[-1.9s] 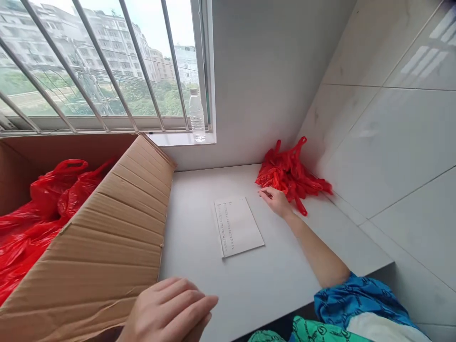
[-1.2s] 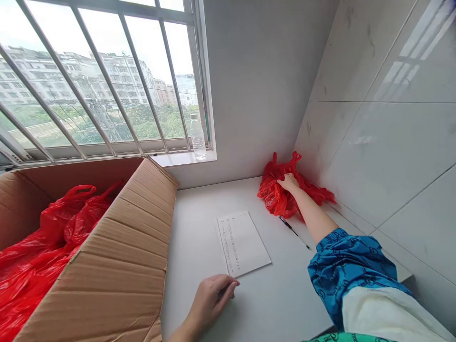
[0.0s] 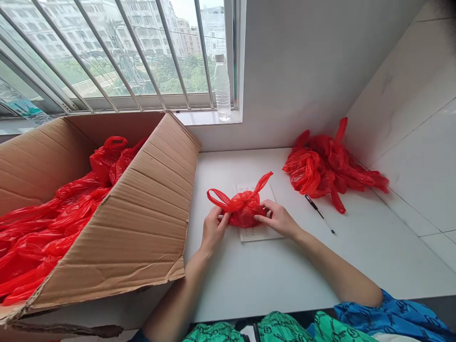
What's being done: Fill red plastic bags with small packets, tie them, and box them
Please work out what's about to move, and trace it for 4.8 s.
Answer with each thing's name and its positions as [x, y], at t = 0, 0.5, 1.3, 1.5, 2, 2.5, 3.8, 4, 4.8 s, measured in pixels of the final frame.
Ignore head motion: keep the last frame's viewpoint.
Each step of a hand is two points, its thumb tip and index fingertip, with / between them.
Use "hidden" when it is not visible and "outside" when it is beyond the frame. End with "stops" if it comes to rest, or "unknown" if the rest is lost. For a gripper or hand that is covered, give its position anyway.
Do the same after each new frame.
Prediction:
tied red plastic bag: [244, 209] [246, 207] [246, 212] [241, 219] [247, 225] [255, 214] [251, 218] stops
left hand: [230, 211]/[232, 212] [229, 212]/[227, 208] [232, 213]/[230, 203] [228, 210]/[230, 209] [237, 215]/[238, 210] [232, 211]/[227, 202] [252, 209]/[254, 195] stops
right hand: [255, 216]/[257, 213] [261, 207]/[263, 205] [262, 211]/[264, 213] [269, 205]/[270, 206] [260, 213]/[258, 215] [274, 195]/[272, 191] [253, 219]/[254, 197] stops

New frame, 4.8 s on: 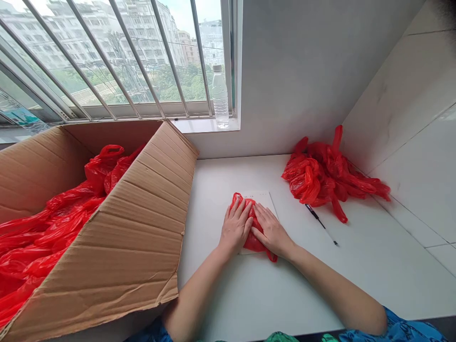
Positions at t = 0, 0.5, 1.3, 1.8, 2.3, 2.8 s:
right hand: [252, 227]/[251, 206] [252, 227]/[251, 206] [252, 227]/[251, 206] [252, 227]/[251, 207] [253, 228]/[248, 207] [256, 225]/[244, 214]

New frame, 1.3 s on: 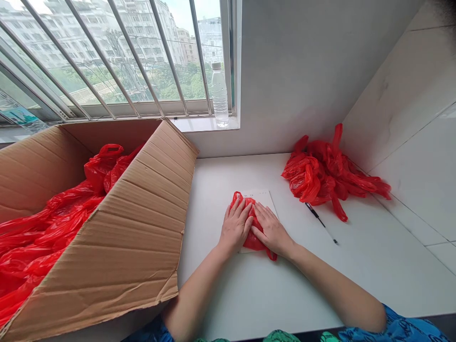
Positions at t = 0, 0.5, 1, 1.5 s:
left hand: [250, 218]/[252, 204] [250, 218]/[253, 205] [243, 213]/[248, 206] [245, 212]/[244, 215]
right hand: [252, 226]/[251, 205] [252, 226]/[251, 206] [253, 226]/[248, 206] [256, 224]/[244, 213]

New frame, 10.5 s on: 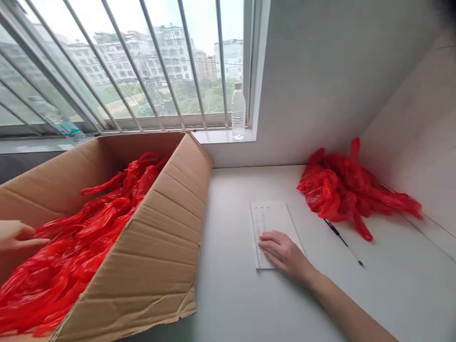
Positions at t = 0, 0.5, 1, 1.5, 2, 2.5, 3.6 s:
tied red plastic bag: [321, 191] [321, 191] [336, 169] [276, 236] [272, 234] [268, 236] [265, 237]
right hand: [269, 252]/[260, 248] [322, 174]/[322, 174] [342, 161]/[338, 148] [299, 230]/[286, 213] [290, 233]/[293, 229] [299, 234]/[294, 232] [267, 243]/[264, 222]

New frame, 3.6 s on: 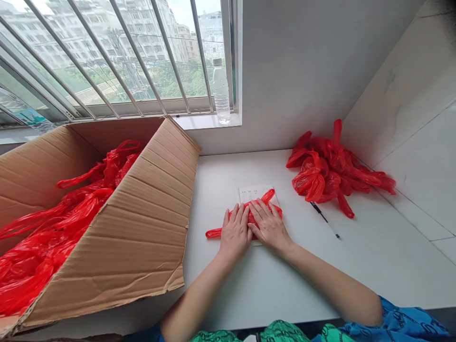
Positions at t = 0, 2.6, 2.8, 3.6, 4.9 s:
tied red plastic bag: [313, 179] [313, 179] [313, 179] [313, 179] [248, 207]
left hand: [247, 225]/[249, 208] [71, 273]/[47, 277] [84, 285]/[70, 281] [243, 277]/[252, 275] [249, 257]/[248, 265]
right hand: [250, 223]/[247, 205] [268, 229]/[265, 223] unknown

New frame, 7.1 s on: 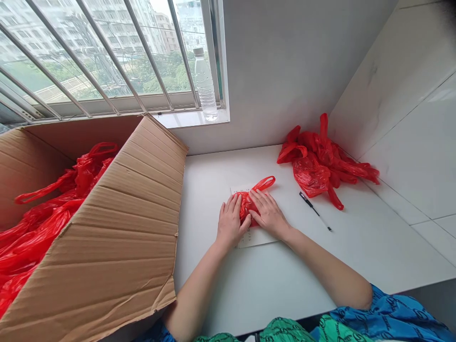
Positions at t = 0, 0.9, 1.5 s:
left hand: [248, 214]/[243, 196] [248, 214]/[242, 196] [243, 225]/[260, 206]

